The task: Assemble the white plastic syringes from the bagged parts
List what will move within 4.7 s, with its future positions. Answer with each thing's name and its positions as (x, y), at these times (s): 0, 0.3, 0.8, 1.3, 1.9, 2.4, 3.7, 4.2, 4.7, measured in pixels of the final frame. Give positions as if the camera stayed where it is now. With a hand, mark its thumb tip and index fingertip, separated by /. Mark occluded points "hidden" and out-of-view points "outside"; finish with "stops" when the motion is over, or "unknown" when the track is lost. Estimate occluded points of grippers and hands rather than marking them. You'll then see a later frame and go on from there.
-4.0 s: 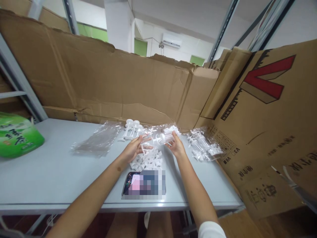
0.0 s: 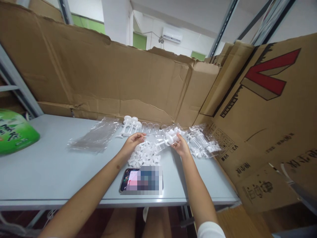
clear plastic bag: (161, 138) (161, 137) (162, 137) (163, 137) (165, 136) (164, 135) (158, 132) (153, 138) (153, 138)
white plastic syringe: (166, 139) (167, 139) (164, 140) (165, 140) (168, 138) (167, 138) (157, 136) (150, 141) (148, 139)
bunch of small white syringe tips: (175, 132) (176, 132) hidden hidden hidden hidden hidden (164, 144) (163, 143)
left hand: (144, 138)/(143, 139) (142, 136)/(141, 137) (147, 146)/(153, 147) (149, 148)/(152, 148) (148, 146)/(151, 146) (145, 144)/(149, 142) (141, 137)/(145, 132) (136, 137)/(140, 132) (132, 133)/(134, 128)
right hand: (177, 133)/(175, 134) (178, 132)/(176, 134) (173, 134)/(171, 136) (173, 134)/(172, 136) (180, 132)/(177, 134) (176, 135)/(177, 136) (177, 133)/(169, 136) (166, 144)/(161, 139) (166, 142)/(162, 138)

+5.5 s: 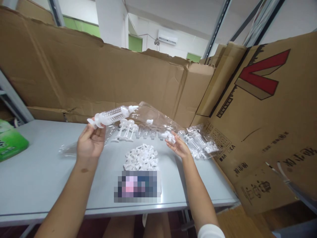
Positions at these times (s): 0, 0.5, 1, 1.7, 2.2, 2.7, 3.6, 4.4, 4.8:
clear plastic bag: (158, 121) (170, 114) (167, 115) (164, 118) (157, 125) (148, 140) (158, 136) (163, 133) (165, 133)
white plastic syringe: (113, 116) (143, 138) (127, 141) (125, 148) (112, 153) stops
bunch of small white syringe tips: (168, 137) (175, 131) (174, 131) (172, 134) (168, 137) (164, 146) (155, 144) (164, 142) (165, 142)
left hand: (93, 123)/(96, 119) (130, 136)/(131, 134) (118, 136)/(117, 134) (117, 147)/(117, 145) (122, 133)/(125, 131) (128, 143)/(135, 139) (136, 139)/(145, 139) (142, 145)/(140, 152) (141, 144)/(142, 146)
right hand: (175, 136)/(173, 132) (181, 133)/(179, 129) (179, 134)/(178, 130) (178, 135)/(176, 131) (174, 137)/(172, 133) (169, 143)/(165, 140) (162, 143)/(160, 136) (169, 139)/(166, 133) (170, 139)/(167, 134)

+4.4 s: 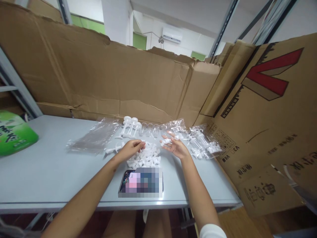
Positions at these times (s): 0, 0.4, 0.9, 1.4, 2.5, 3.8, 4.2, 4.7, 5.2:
bunch of small white syringe tips: (166, 141) (168, 140) (164, 142) (166, 140) (161, 141) (174, 137) (173, 137) (171, 138) (170, 139)
left hand: (145, 143)/(143, 149) (145, 142)/(145, 143) (147, 146)/(154, 147) (149, 150)/(154, 148) (151, 153)/(156, 147) (143, 141)/(144, 150) (144, 142)/(144, 146) (156, 203)/(164, 190) (154, 180)/(159, 179)
right hand: (172, 138)/(169, 132) (173, 138)/(170, 132) (168, 141)/(165, 135) (166, 141)/(166, 133) (163, 142)/(162, 136) (176, 136)/(177, 134) (175, 136)/(175, 133) (172, 137)/(173, 134) (171, 138)/(171, 135)

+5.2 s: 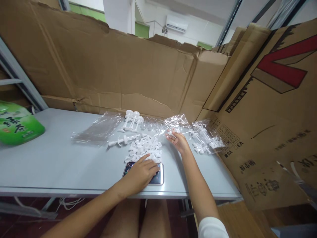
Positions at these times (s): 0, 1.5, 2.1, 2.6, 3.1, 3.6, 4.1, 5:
clear plastic bag: (171, 125) (168, 125) (167, 120) (171, 122) (177, 122) (174, 117) (150, 160) (153, 150)
bunch of small white syringe tips: (171, 134) (165, 134) (156, 136) (151, 141) hidden hidden hidden hidden
left hand: (155, 173)/(160, 172) (147, 132)/(153, 132) (145, 130)/(153, 131) (147, 131)/(151, 136) (147, 133)/(148, 132) (135, 124)/(143, 123) (143, 128)/(141, 130) (149, 135)/(148, 136)
right hand: (172, 132)/(173, 130) (169, 134)/(169, 128) (168, 133)/(169, 125) (172, 132)/(173, 127) (177, 131)/(179, 126) (177, 132)/(175, 124) (162, 143)/(157, 136) (172, 130)/(170, 128)

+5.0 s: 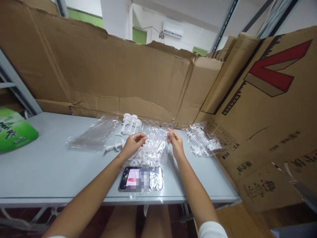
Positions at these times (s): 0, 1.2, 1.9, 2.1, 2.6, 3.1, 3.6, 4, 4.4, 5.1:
clear plastic bag: (151, 153) (141, 127) (144, 128) (145, 127) (144, 128) (146, 134) (154, 132) (158, 129) (161, 130) (155, 138)
left hand: (147, 138)/(146, 139) (133, 127)/(133, 127) (135, 128)/(135, 128) (136, 128)/(136, 129) (136, 128)/(136, 129) (137, 129)/(136, 130) (143, 132)/(143, 133) (146, 136)/(145, 137) (149, 145)/(150, 142) (146, 137)/(150, 136)
right hand: (170, 133)/(168, 130) (147, 168)/(148, 142) (145, 170)/(145, 143) (146, 169)/(146, 142) (152, 172)/(149, 143) (161, 139)/(156, 137) (163, 138)/(161, 138) (167, 135)/(165, 134) (170, 134)/(168, 133) (163, 139)/(162, 137)

